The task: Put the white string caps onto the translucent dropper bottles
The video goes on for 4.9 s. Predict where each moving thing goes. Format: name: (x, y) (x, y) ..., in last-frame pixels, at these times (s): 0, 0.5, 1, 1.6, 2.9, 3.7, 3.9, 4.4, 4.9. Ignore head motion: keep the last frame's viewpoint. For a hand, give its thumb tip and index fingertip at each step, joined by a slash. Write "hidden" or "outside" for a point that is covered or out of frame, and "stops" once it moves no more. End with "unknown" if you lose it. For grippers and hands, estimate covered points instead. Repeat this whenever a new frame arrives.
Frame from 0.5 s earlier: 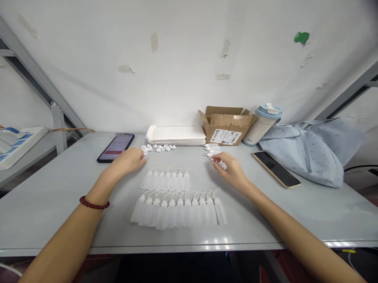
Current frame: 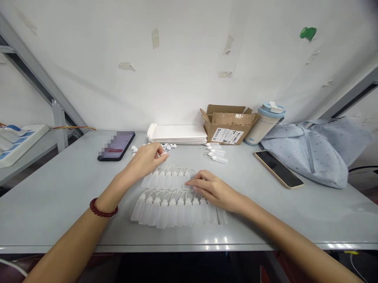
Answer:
translucent dropper bottle: (187, 180) (193, 173) (199, 167) (197, 177) (204, 179) (202, 172) stops
small white nozzle cap: (165, 152) (176, 158) (182, 164) (192, 167) (194, 172) (192, 170) (192, 170) (194, 172) (194, 174)
left hand: (168, 154)/(162, 158) (178, 158)/(176, 162) (186, 166)/(184, 165) (194, 169)/(195, 165) (197, 175)/(195, 175) (194, 168)/(189, 180) (195, 171)/(193, 180) (196, 170)/(195, 180) (198, 175)/(195, 182)
right hand: (195, 189)/(184, 185) (195, 185)/(189, 183) (200, 178)/(194, 177) (203, 187)/(200, 191) (208, 175)/(209, 177) (203, 175)/(201, 172) (205, 173)/(201, 174) (205, 172)/(201, 173) (205, 175)/(199, 175)

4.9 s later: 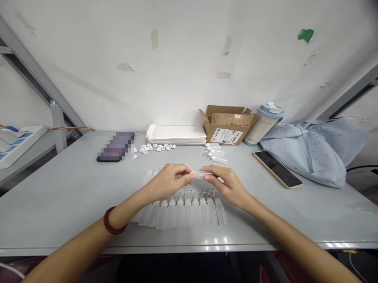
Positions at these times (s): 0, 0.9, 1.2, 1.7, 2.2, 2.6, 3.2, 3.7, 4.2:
translucent dropper bottle: (202, 175) (201, 174) (202, 177) (202, 174) (203, 177) (204, 180) (218, 158) (223, 162) (222, 166)
small white nozzle cap: (194, 175) (194, 174) (195, 177) (195, 174) (196, 177) (197, 180) (210, 156) (214, 162) (214, 163)
left hand: (197, 176)/(194, 182) (198, 173)/(192, 190) (198, 179)/(189, 193) (197, 174)/(190, 190) (198, 180)/(188, 193) (199, 183)/(191, 189) (149, 153)/(151, 154) (132, 159)/(139, 157) (152, 157)/(155, 158)
right hand: (204, 175)/(198, 176) (204, 175)/(198, 175) (205, 172)/(206, 183) (206, 171)/(203, 178) (205, 170)/(207, 182) (203, 170)/(214, 182) (221, 158)/(219, 157) (223, 163)/(221, 160) (195, 184)/(187, 179)

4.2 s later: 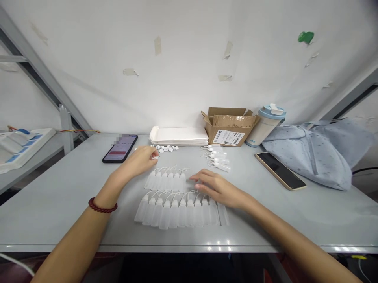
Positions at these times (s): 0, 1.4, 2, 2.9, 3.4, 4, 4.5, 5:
translucent dropper bottle: (182, 182) (192, 175) (198, 172) (195, 181) (198, 178) (202, 179) stops
small white nozzle cap: (156, 156) (172, 160) (189, 169) (194, 172) (195, 172) (194, 174) (195, 173) (195, 176)
left hand: (155, 159)/(158, 159) (173, 163)/(174, 162) (190, 169)/(189, 164) (195, 174)/(196, 171) (194, 172)/(194, 169) (196, 175)/(191, 170) (197, 170)/(195, 179) (197, 178)/(197, 178)
right hand: (198, 185)/(189, 180) (192, 183)/(186, 180) (202, 179)/(198, 180) (202, 185)/(199, 188) (201, 181)/(203, 182) (201, 178)/(209, 179) stops

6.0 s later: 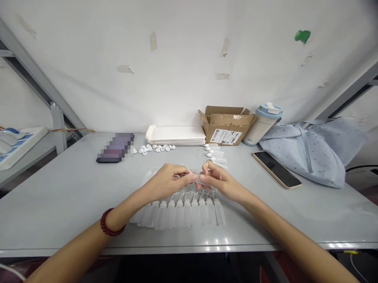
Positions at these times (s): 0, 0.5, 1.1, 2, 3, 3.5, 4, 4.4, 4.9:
translucent dropper bottle: (200, 179) (200, 179) (200, 179) (199, 177) (200, 173) (201, 174) (201, 176) (201, 172) (217, 164)
small white nozzle cap: (192, 177) (192, 177) (192, 178) (191, 176) (192, 172) (194, 174) (193, 175) (193, 172) (212, 162)
left hand: (197, 177)/(196, 186) (197, 182)/(199, 184) (196, 181)/(194, 184) (196, 178)/(190, 186) (195, 170)/(187, 185) (197, 175)/(194, 185) (197, 173)/(190, 190) (194, 172)/(188, 184) (159, 148)/(159, 153)
right hand: (200, 176)/(208, 176) (201, 176)/(208, 177) (199, 178)/(208, 178) (197, 178)/(196, 177) (200, 175)/(194, 172) (204, 169)/(203, 182) (202, 173)/(195, 178) (204, 169)/(197, 174) (218, 155)/(214, 151)

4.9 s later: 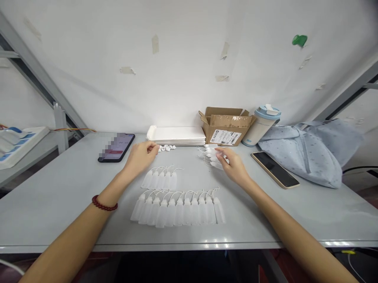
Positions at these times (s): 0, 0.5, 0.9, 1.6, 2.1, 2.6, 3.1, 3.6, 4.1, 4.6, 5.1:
translucent dropper bottle: (174, 181) (174, 181) (174, 181) (174, 181) (179, 179) (191, 164) (188, 167) (188, 173) stops
small white nozzle cap: hidden hidden hidden (165, 153) (168, 153) (177, 162) (181, 162) (183, 168) (185, 165) (184, 169) (184, 166)
left hand: (160, 147)/(160, 152) (155, 153)/(161, 151) (157, 154)/(162, 155) (166, 154)/(167, 153) (168, 155)/(170, 153) (178, 161)/(179, 163) (182, 160)/(183, 165) (186, 164)/(182, 173) (186, 165)/(187, 166) (187, 165)/(185, 171) (186, 166)/(187, 167)
right hand: (218, 155)/(214, 151) (219, 158)/(215, 155) (217, 157)/(215, 153) (181, 180)/(172, 182) (187, 180)/(173, 186) (194, 173)/(190, 173) (193, 178)/(190, 182) (197, 182)/(192, 184) (194, 177)/(193, 175) stops

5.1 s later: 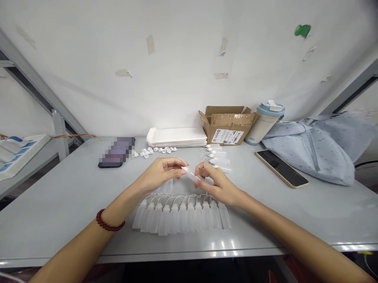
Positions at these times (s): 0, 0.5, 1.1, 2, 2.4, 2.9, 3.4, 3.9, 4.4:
left hand: (188, 169)/(188, 170) (188, 168)/(187, 175) (189, 169)/(181, 180) (190, 169)/(186, 179) (188, 165)/(183, 183) (190, 172)/(189, 177) (189, 167)/(185, 184) stops
right hand: (197, 182)/(197, 179) (197, 182)/(199, 179) (196, 180)/(199, 178) (197, 169)/(195, 172) (197, 169)/(195, 171) (198, 167)/(197, 172) (197, 169)/(195, 170) (195, 173)/(195, 171) (198, 168)/(198, 174)

